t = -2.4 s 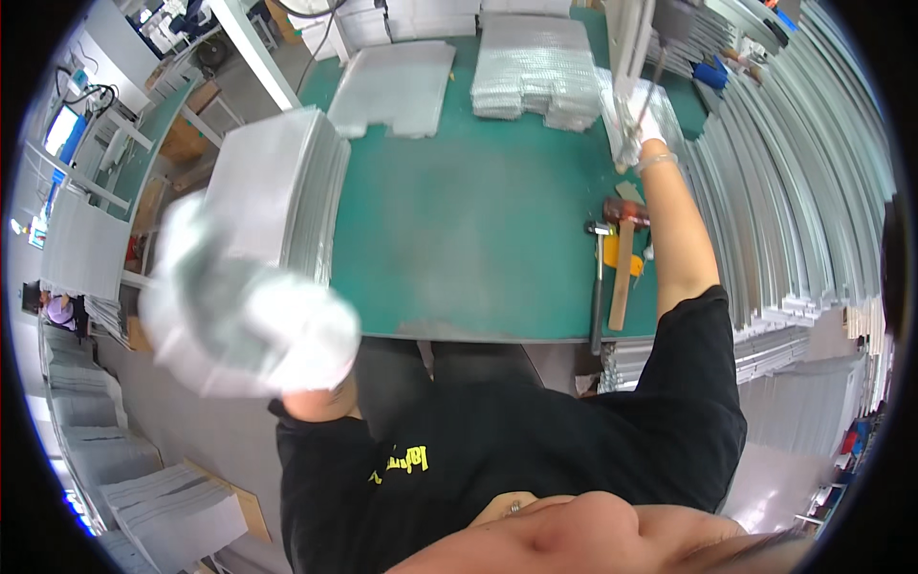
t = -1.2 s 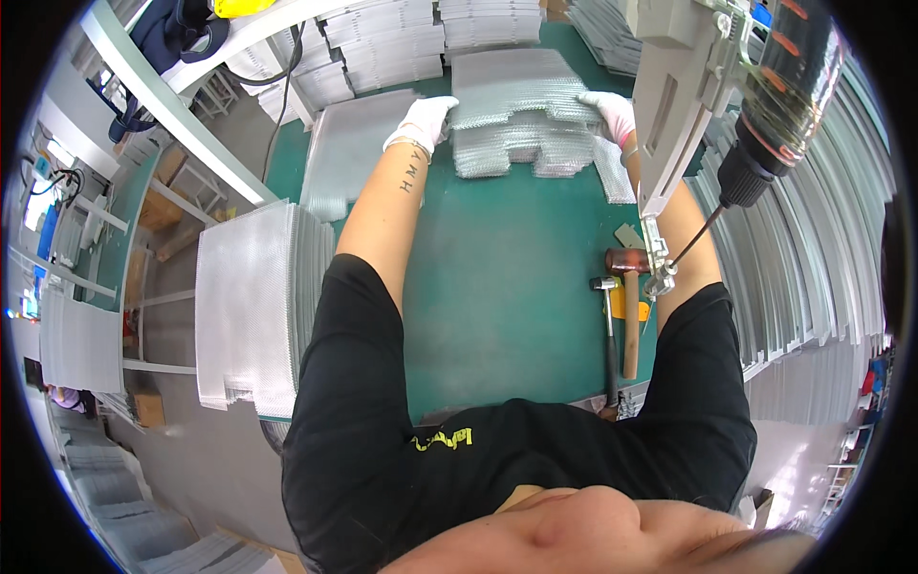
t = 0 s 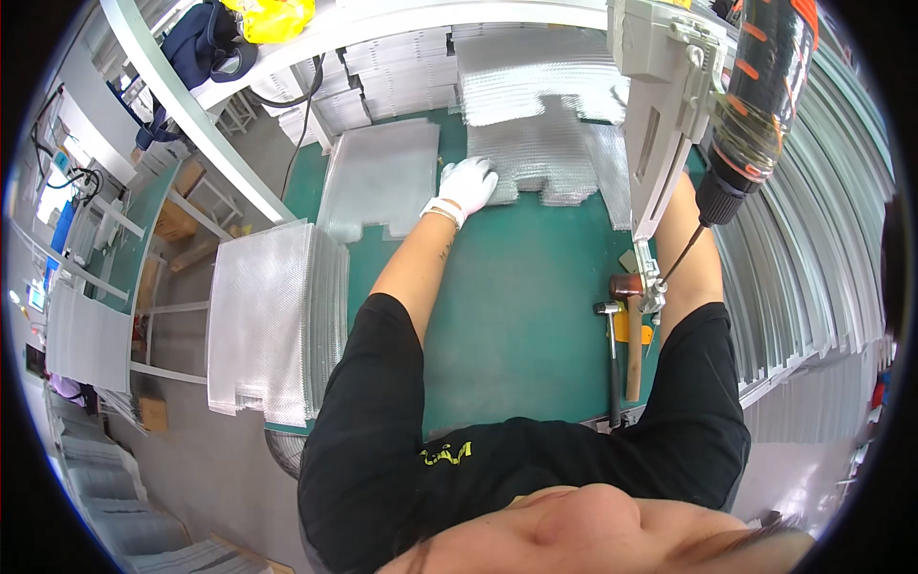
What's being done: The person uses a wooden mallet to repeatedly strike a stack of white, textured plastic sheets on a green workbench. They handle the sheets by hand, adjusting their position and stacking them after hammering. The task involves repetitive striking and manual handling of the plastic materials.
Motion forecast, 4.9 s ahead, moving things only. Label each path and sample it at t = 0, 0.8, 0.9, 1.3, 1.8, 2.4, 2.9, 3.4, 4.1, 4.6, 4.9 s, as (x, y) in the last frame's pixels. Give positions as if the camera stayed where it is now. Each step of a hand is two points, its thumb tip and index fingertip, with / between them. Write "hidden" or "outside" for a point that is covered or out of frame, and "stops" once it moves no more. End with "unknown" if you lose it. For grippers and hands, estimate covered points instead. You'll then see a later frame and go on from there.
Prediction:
stack of silvery-white textured notched sheets: (542, 72) (492, 337) (485, 350) (486, 352) (484, 346) (492, 339) (488, 335) (477, 338) (471, 344) (485, 356) (485, 359)
left hand: (492, 175)/(490, 166) (424, 365)/(409, 336) (427, 382)/(410, 355) (403, 370)/(425, 354) (401, 370)/(433, 359) (428, 382)/(423, 353) (431, 358)/(432, 339) (435, 411)/(433, 346) (387, 329)/(408, 309) (424, 301)/(409, 271) (427, 303)/(392, 281)
right hand: (621, 91)/(615, 76) (570, 372)/(575, 332) (559, 383)/(563, 347) (579, 363)/(570, 325) (559, 379)/(562, 348) (559, 376)/(564, 349) (554, 352)/(575, 327) (560, 366)/(569, 308) (559, 363)/(539, 279) (554, 351)/(560, 324) (557, 332)/(572, 323)

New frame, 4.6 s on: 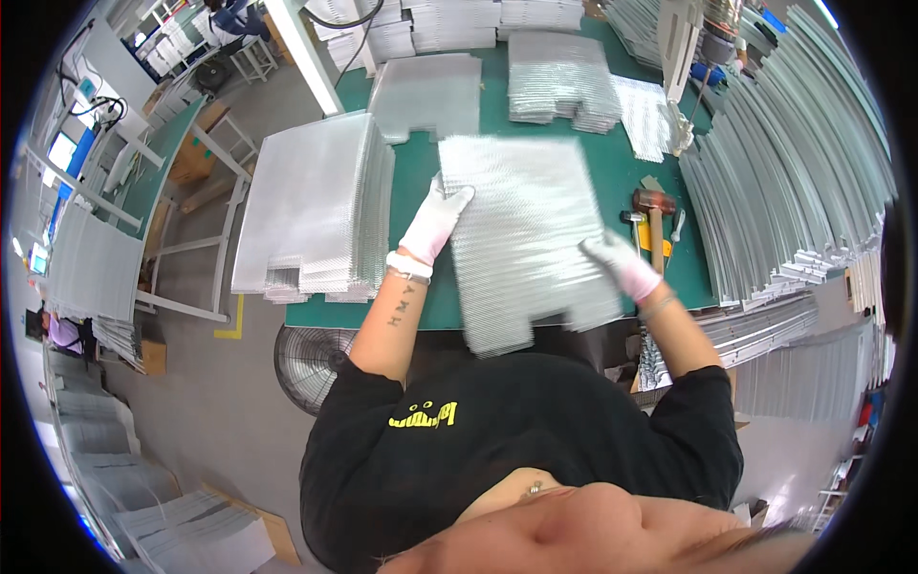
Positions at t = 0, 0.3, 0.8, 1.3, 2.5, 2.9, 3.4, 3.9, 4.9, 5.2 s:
stack of silvery-white textured notched sheets: (526, 240) (519, 257) (528, 241) (528, 241) (528, 241) (528, 241) (528, 241) (528, 241) (521, 249) (518, 252)
wooden-handled mallet with reddish-brown head: (656, 232) (656, 232) (656, 232) (656, 232) (660, 230) (582, 225) (527, 236) (530, 236) (636, 256) (598, 243)
left hand: (471, 188)/(454, 170) (465, 205)/(429, 188) (476, 174)/(456, 150) (494, 418)/(510, 351) (552, 348)/(547, 340) (566, 358)/(561, 354) (566, 348)/(562, 350) (570, 358)/(566, 360) (466, 352)/(474, 298) (454, 266)/(429, 245)
right hand: (587, 244)/(589, 230) (585, 239)/(596, 239) (588, 231)/(597, 211) (623, 268)/(631, 249) (659, 267)/(674, 242) (586, 302)/(582, 274) (558, 316)/(552, 285) (551, 315)/(552, 287) (625, 306)/(633, 293) (593, 295)/(603, 275)

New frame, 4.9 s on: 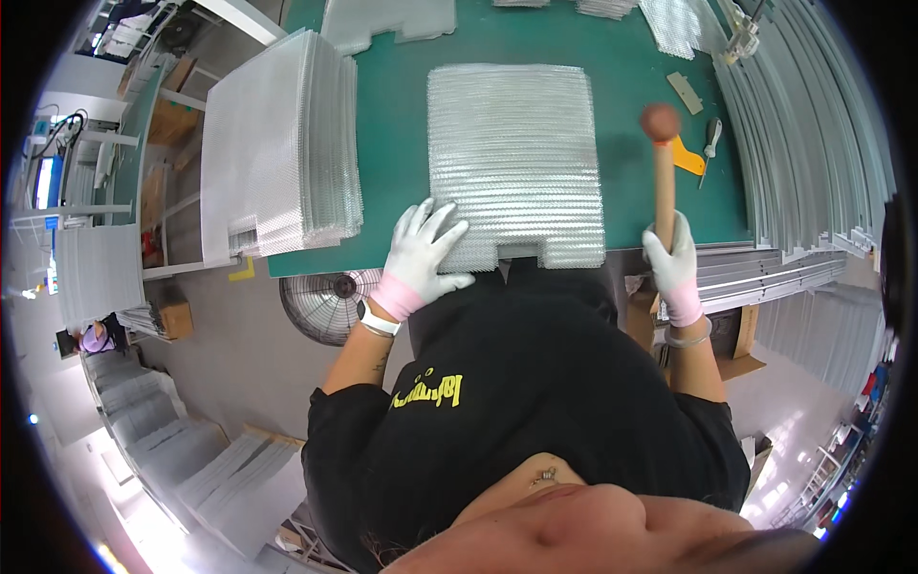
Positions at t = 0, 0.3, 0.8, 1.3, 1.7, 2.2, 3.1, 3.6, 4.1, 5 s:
stack of silvery-white textured notched sheets: (515, 165) (515, 165) (499, 148) (484, 145) (485, 147) (488, 148) (490, 149) (492, 138) (500, 119) (496, 132)
wooden-handled mallet with reddish-brown head: (664, 172) (617, 153) (570, 184) (632, 122) (641, 113) (606, 179) (600, 217) (655, 196) (594, 226) (688, 188)
left hand: (462, 282)/(465, 222) (438, 187)/(411, 161) (472, 124)/(456, 65) (554, 130)/(559, 99) (557, 132)/(562, 102) (543, 143)/(554, 116) (532, 176)/(538, 152) (519, 216)/(528, 179) (534, 198)/(543, 156) (625, 153)/(604, 107)
right hand: (648, 233)/(658, 215) (610, 217)/(623, 191) (608, 241)/(608, 205) (672, 161)/(663, 125) (677, 162)/(673, 124) (657, 215)/(655, 172) (618, 272)/(618, 232) (671, 257)/(680, 214) (634, 265)/(623, 229) (700, 247)/(711, 210)

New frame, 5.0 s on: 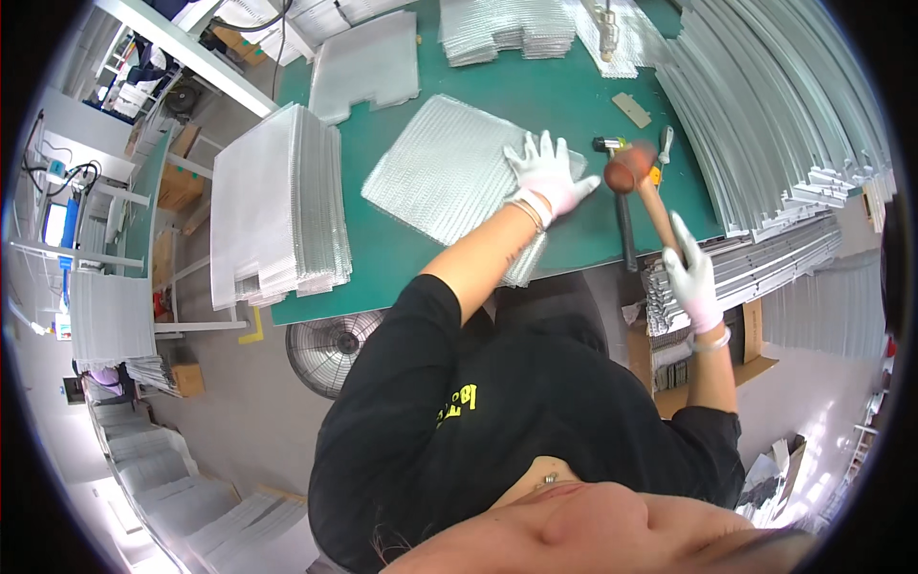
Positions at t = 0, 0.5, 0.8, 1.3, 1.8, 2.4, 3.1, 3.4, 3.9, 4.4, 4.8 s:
wooden-handled mallet with reddish-brown head: (647, 197) (632, 162) (623, 169) (604, 187) (581, 245) (579, 272) (638, 214) (651, 181) (608, 182) (635, 195) (567, 234)
left hand: (586, 179)/(561, 141) (553, 170)/(561, 149) (553, 171)/(562, 146) (536, 182)/(545, 154) (517, 239)/(529, 202) (519, 240)/(531, 202) (585, 197)/(572, 156) (551, 170)/(560, 150) (549, 171)/(558, 154) (512, 211)/(529, 178) (505, 221)/(518, 193)
right hand: (670, 250)/(675, 213) (656, 213)/(647, 176) (648, 222)/(634, 187) (647, 233)/(638, 191) (627, 284)/(615, 248) (615, 313)/(601, 277) (656, 266)/(662, 231) (652, 236)/(661, 198) (647, 231)/(641, 193) (635, 263)/(642, 218) (601, 274)/(602, 233)

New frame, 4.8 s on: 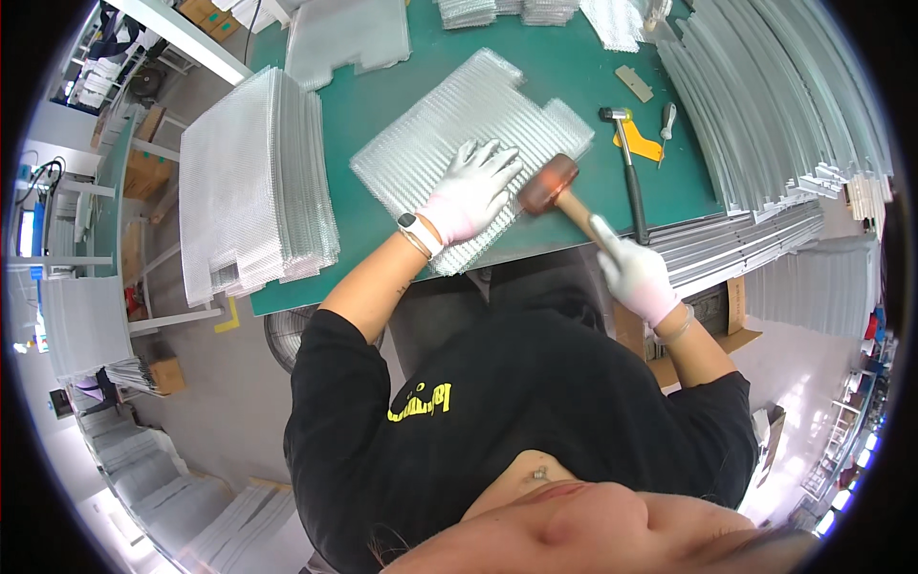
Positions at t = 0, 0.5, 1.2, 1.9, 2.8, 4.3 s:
stack of silvery-white textured notched sheets: (468, 154) (471, 140) (476, 134) (477, 133) (461, 137) (478, 139)
wooden-handled mallet with reddish-brown head: (572, 207) (590, 202) (559, 201) (627, 177) (605, 179) (588, 235)
left hand: (503, 193)/(516, 163) (475, 217)/(481, 183) (476, 203)/(494, 169) (469, 241)/(512, 187) (550, 145)/(559, 123) (545, 182)/(541, 173)
right hand: (608, 248)/(609, 206) (628, 257)/(627, 214) (594, 264)/(590, 221) (640, 241)/(643, 201) (648, 216)/(637, 179) (604, 291)/(609, 249)

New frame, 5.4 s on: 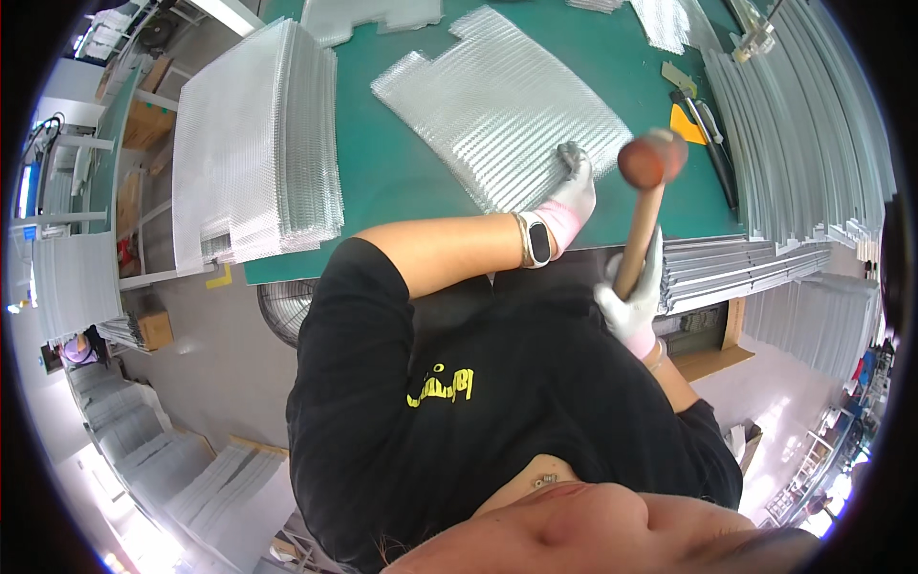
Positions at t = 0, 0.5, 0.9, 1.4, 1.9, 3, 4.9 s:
stack of silvery-white textured notched sheets: (505, 118) (501, 119) (501, 119) (506, 120) (508, 117) (509, 223) (515, 273)
wooden-handled mallet with reddish-brown head: (645, 204) (610, 171) (611, 174) (554, 247) (565, 248) (689, 169) (689, 169)
left hand: (566, 185)/(571, 159) (577, 197)/(581, 172) (577, 188)/(579, 164) (545, 171)/(559, 158) (550, 169)/(559, 157) (432, 278)/(427, 264) (425, 289)/(440, 263)
right hand: (592, 284)/(653, 226) (570, 255)/(612, 194) (581, 255)/(614, 199) (586, 301)/(592, 256) (591, 299)/(593, 258) (583, 258)/(571, 244) (606, 270)/(583, 252)

